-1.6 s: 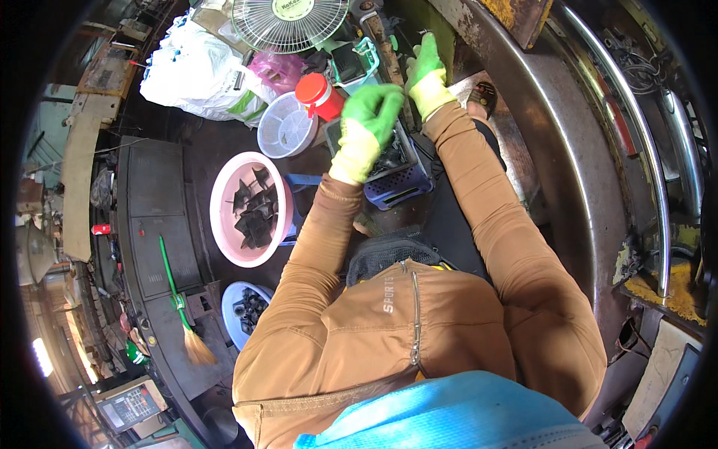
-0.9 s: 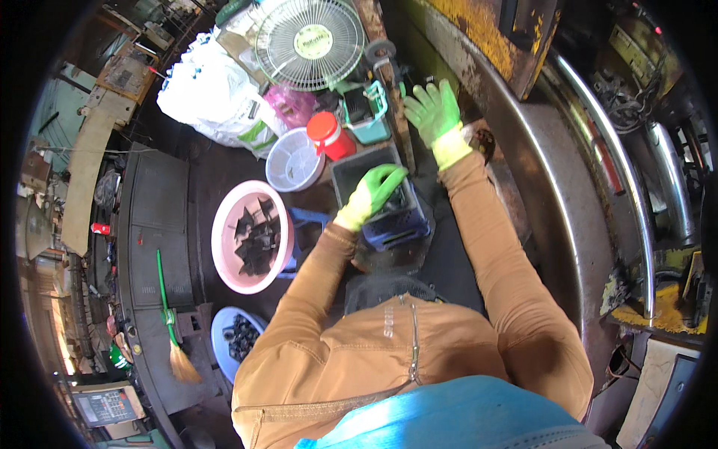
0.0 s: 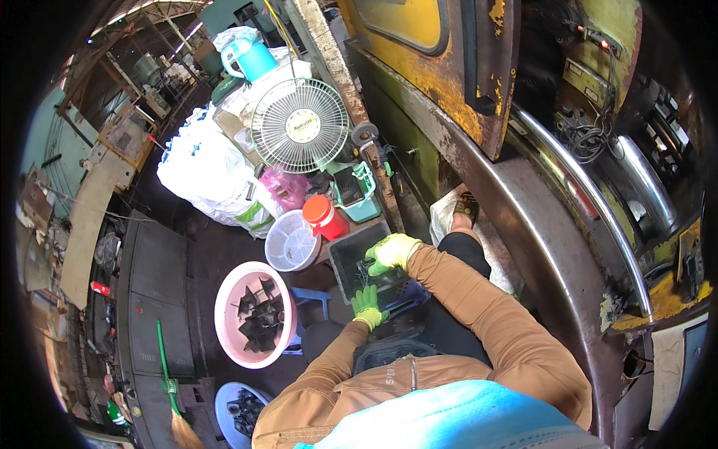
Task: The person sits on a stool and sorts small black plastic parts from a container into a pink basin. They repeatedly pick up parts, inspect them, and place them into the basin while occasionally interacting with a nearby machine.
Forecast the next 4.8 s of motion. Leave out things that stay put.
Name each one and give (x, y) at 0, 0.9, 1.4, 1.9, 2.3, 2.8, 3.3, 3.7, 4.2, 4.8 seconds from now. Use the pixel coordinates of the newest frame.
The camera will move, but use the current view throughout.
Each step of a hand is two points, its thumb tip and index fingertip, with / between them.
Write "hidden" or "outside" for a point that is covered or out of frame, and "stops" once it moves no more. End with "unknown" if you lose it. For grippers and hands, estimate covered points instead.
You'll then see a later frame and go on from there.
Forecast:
right hand: (371, 276)/(369, 258) (373, 276)/(375, 263) (370, 276)/(374, 263) (372, 277)/(376, 265) (371, 276)/(375, 264) (372, 277)/(374, 264) (371, 277)/(374, 265) (371, 277)/(374, 264) (372, 276)/(372, 263) (342, 151)/(335, 120)

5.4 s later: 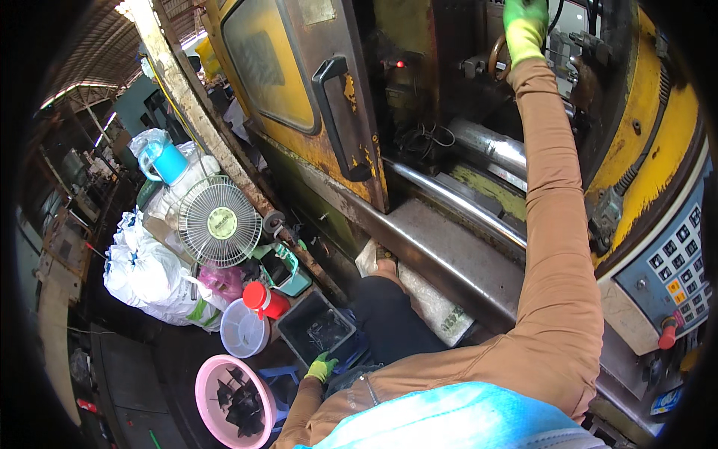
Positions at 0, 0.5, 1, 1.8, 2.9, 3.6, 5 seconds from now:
yellow sliding machine door with window and black handle: (297, 95) (297, 95) (297, 95) (297, 95) (297, 74) (379, 120) (466, 197)
black molded plastic part: hidden (502, 33) (504, 32) (504, 32) (415, 46) (623, 379) hidden
left hand: (337, 361)/(327, 353) (334, 358)/(329, 353) (331, 362)/(328, 358) (324, 287)/(316, 275) (343, 147)/(337, 135) (455, 202)/(455, 187) (512, 283)/(504, 252)
right hand: outside (505, 44)/(507, 41) (498, 40)/(501, 38) (500, 38)/(508, 40) (431, 65)/(427, 67) (634, 371)/(637, 364) (582, 245)/(644, 222)

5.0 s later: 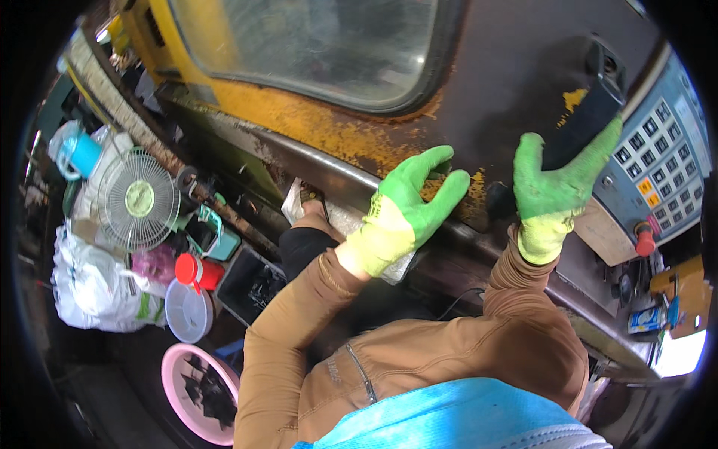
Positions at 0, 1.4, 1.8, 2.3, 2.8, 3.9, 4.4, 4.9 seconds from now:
yellow sliding machine door with window and black handle: (387, 84) (357, 63) (350, 64) (345, 51) (350, 44) hidden hidden (267, 90)
left hand: (458, 188)/(441, 156) (294, 317)/(273, 306) (293, 317)/(272, 307) (294, 319)/(272, 307) (295, 318)/(272, 307) (260, 398)/(267, 396) (341, 425)/(345, 423) (322, 422)/(324, 420)
right hand: (536, 137)/(606, 113) (546, 117)/(623, 109) (538, 117)/(621, 109) (534, 124)/(612, 106) (532, 122)/(603, 108) unknown

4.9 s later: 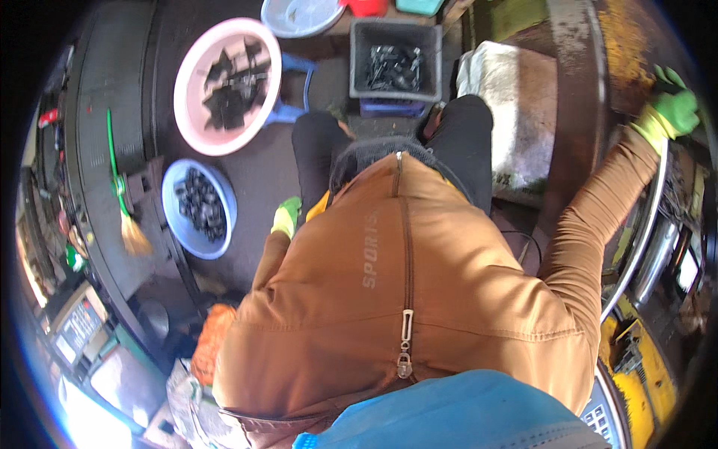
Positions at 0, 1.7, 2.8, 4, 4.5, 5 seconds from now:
left hand: (295, 197)/(295, 195) outside outside unknown

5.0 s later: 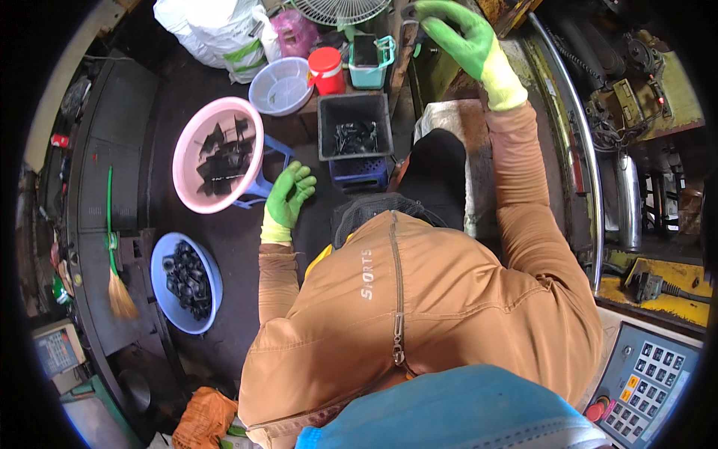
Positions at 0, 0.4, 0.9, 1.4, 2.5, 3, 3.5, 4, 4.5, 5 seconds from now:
left hand: (288, 174)/(299, 163) (323, 137)/(337, 130) (354, 155)/(362, 156) (348, 172)/(356, 172) (356, 166)/(358, 172) stops
right hand: (430, 24)/(420, 11) (422, 114)/(415, 103) (389, 156)/(390, 145) (368, 163)/(365, 152) (378, 165)/(377, 154) stops

